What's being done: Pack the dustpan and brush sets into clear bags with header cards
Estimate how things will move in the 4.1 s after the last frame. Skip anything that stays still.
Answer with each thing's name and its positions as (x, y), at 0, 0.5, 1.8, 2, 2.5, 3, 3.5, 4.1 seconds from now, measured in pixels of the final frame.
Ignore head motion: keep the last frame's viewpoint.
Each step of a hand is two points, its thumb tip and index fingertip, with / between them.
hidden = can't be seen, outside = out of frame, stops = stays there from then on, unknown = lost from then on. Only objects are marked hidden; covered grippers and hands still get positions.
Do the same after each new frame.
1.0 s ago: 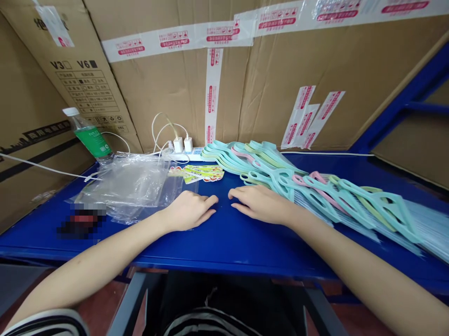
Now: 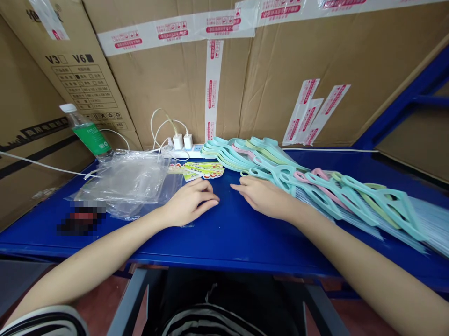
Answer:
left hand: (218, 203)/(220, 205) (209, 251)/(227, 220) (209, 279)/(216, 284) (223, 253)/(237, 255) (226, 247)/(219, 253) (224, 214)/(203, 224) (219, 204)/(204, 211) (205, 194)/(213, 196)
right hand: (242, 191)/(230, 191) (235, 193)/(231, 201) (234, 199)/(225, 204) (235, 199)/(225, 202) (236, 197)/(227, 202) (232, 193)/(251, 200) (233, 196)/(250, 201) (237, 192)/(245, 201)

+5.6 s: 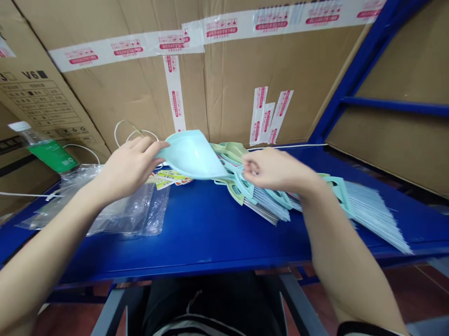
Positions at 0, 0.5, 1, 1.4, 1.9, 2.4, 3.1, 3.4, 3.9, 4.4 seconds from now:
light blue dustpan: (194, 156) (176, 204) (192, 210) (194, 210) (197, 210) (199, 214) (194, 220) stops
light blue hand brush: (347, 201) (326, 194) (306, 187) (289, 182) (236, 176) (202, 198) (193, 214) (191, 214) (188, 215) (187, 217)
left hand: (164, 158)/(169, 149) (142, 202)/(155, 190) (164, 214)/(173, 200) (166, 214)/(174, 198) (169, 215)/(177, 200) (171, 218)/(177, 195) (165, 217)/(172, 198) (161, 196)/(171, 194) (163, 203)/(157, 216) (163, 205)/(163, 215)

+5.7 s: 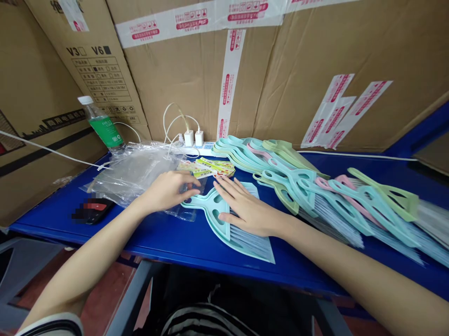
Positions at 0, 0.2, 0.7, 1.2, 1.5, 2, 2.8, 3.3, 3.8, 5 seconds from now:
light blue dustpan: (233, 221) (233, 221) (233, 221) (233, 221) (233, 221) (233, 221) (233, 221) (233, 221) (233, 221) (234, 210)
light blue hand brush: (227, 216) (227, 216) (227, 216) (227, 216) (227, 216) (227, 216) (227, 216) (227, 216) (227, 216) (228, 205)
colorful header card: hidden hidden hidden (226, 169) (239, 186) (254, 220) (250, 218) (250, 219) (249, 221) (247, 201)
left hand: (198, 190)/(199, 188) (205, 177)/(208, 177) (226, 173)/(226, 175) (220, 172)/(221, 176) (232, 196)/(239, 200) (249, 245)/(253, 248) (255, 262)/(254, 243) (259, 264)/(258, 244) (173, 160)/(167, 160) (204, 216)/(196, 207)
right hand: (213, 216)/(208, 185) (224, 202)/(218, 183) (245, 189)/(239, 187) (249, 178)/(238, 176) (251, 173)/(237, 169) (245, 193)/(233, 187) (240, 188)/(236, 185) (237, 189)/(235, 185) (234, 187)/(229, 180) (213, 242)/(224, 236)

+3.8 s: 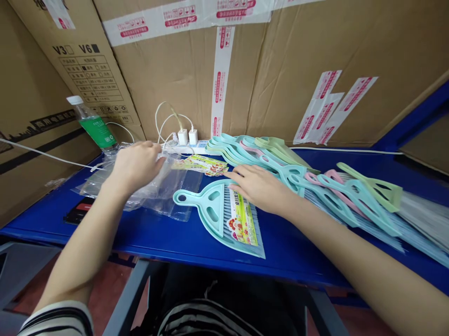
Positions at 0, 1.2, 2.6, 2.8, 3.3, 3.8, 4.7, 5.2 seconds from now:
light blue dustpan: (227, 217) (226, 207) (230, 197) (232, 196) (237, 196) (230, 196) (233, 193) (233, 192)
light blue hand brush: (221, 209) (218, 202) (222, 193) (225, 192) (229, 191) (223, 191) (226, 188) (225, 188)
colorful header card: (242, 217) (239, 198) (243, 193) (244, 191) (248, 190) (243, 192) (246, 189) (246, 188)
clear plastic bag: hidden (169, 194) (171, 196) (172, 196) (174, 198) (175, 197) (185, 196) (194, 196)
left hand: (166, 160)/(160, 160) (197, 215)/(189, 205) (167, 177)/(159, 180) (167, 179)/(163, 185) (176, 187)/(170, 194) (189, 182)/(178, 188) (170, 173)/(163, 183) (180, 180)/(173, 189)
right hand: (227, 184)/(222, 178) (206, 239)/(216, 233) (242, 186)/(238, 164) (241, 185)/(236, 165) (245, 186)/(238, 167) (241, 186)/(246, 162) stops

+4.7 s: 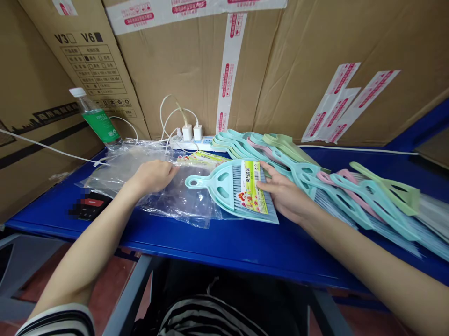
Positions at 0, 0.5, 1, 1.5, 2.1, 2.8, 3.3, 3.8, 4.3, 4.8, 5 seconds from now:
light blue dustpan: (239, 190) (238, 190) (235, 194) (231, 194) (222, 193) (211, 192) (209, 191) (205, 191) stops
light blue hand brush: (232, 186) (231, 185) (227, 190) (225, 189) (217, 188) (208, 187) (205, 186) (202, 186) stops
colorful header card: (253, 187) (252, 186) (248, 192) (245, 193) (236, 192) (227, 191) (224, 191) (221, 191) stops
clear plastic bag: (189, 192) (198, 193) (201, 195) (202, 195) stops
left hand: (174, 169)/(167, 179) (185, 176)/(178, 185) (187, 183)/(184, 186) (182, 181)/(179, 187) (176, 176)/(174, 184) (169, 172)/(168, 179) (166, 171)/(166, 176) (163, 171)/(164, 175) (159, 170)/(162, 172) (161, 173)/(167, 173) (160, 173)/(172, 171)
right hand: (251, 181)/(256, 158) (250, 181)/(254, 156) (247, 187)/(251, 161) (246, 183)/(252, 162) (246, 184)/(251, 164) (245, 185)/(248, 167) (244, 184)/(246, 168) (244, 184)/(244, 166) (244, 183)/(242, 165) (244, 184)/(239, 170) (246, 182)/(239, 172)

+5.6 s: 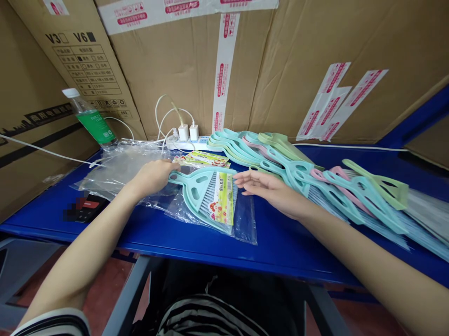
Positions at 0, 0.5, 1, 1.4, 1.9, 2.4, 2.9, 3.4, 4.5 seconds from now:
colorful header card: (222, 199) (223, 199) (223, 199) (224, 198) (222, 199) (222, 199) (223, 199) (223, 198) (210, 213)
clear plastic bag: (210, 202) (211, 202) (210, 201) (211, 201) (209, 202) (209, 202) (210, 202) (210, 202) (207, 213)
left hand: (164, 175)/(177, 175) (165, 173)/(177, 172) (167, 173)/(175, 175) (166, 173)/(174, 175) (167, 171)/(172, 171) (170, 171)/(170, 172) (169, 170)/(171, 173) (190, 177)/(190, 175) (190, 186)/(206, 182)
right hand: (240, 186)/(231, 181) (240, 190)/(230, 182) (240, 189)/(230, 184) (240, 189)/(229, 183) (237, 195)/(227, 192) (235, 199)/(222, 199) (234, 201)/(219, 203) (234, 207)/(215, 200) (235, 192)/(220, 192)

